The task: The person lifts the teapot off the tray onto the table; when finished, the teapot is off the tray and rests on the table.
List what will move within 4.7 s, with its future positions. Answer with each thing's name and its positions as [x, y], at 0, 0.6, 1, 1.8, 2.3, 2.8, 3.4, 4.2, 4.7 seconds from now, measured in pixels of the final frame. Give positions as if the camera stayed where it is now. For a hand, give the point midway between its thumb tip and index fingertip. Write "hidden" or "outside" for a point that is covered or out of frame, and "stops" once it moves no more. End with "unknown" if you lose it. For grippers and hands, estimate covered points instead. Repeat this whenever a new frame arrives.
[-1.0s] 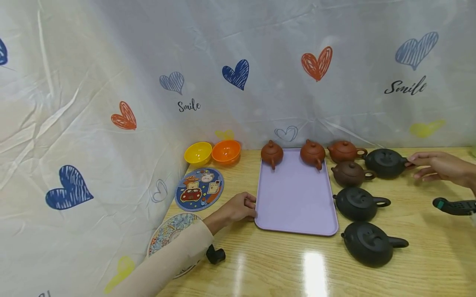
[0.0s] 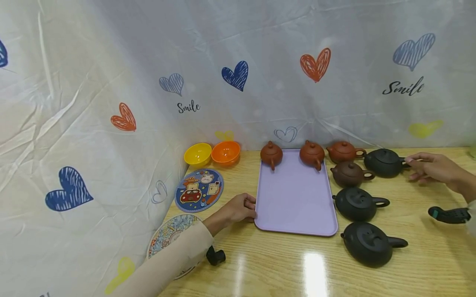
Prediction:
red clay teapot: [271, 153] [271, 153] [271, 153] [271, 153] [271, 153] [272, 155] [277, 151] [291, 144] [306, 146]
right hand: [407, 159] [401, 141] [346, 138] [281, 155] [271, 167] [273, 164] [283, 154] [303, 148] [321, 151]

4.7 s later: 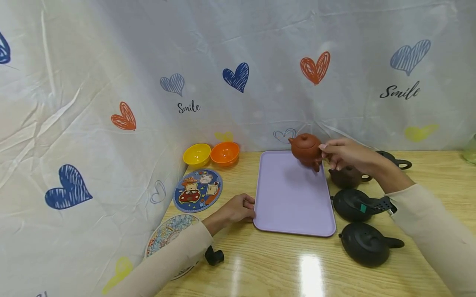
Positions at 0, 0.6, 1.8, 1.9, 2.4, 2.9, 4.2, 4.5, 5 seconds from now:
red clay teapot: [306, 147] [335, 154] [393, 182] [394, 185] stops
right hand: [320, 153] [354, 161] [410, 186] [411, 189] [409, 190] [410, 188] [379, 159] [341, 155] [316, 158]

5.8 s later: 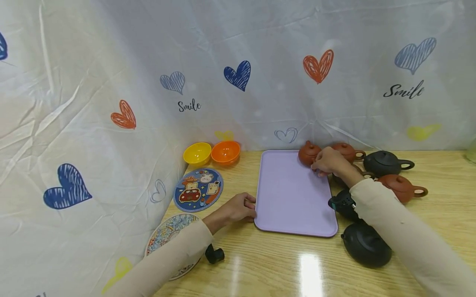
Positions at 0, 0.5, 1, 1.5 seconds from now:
small red clay teapot: [309, 154] [300, 157] [299, 156] [294, 159]
right hand: [313, 169] [310, 165] [307, 165] [303, 163]

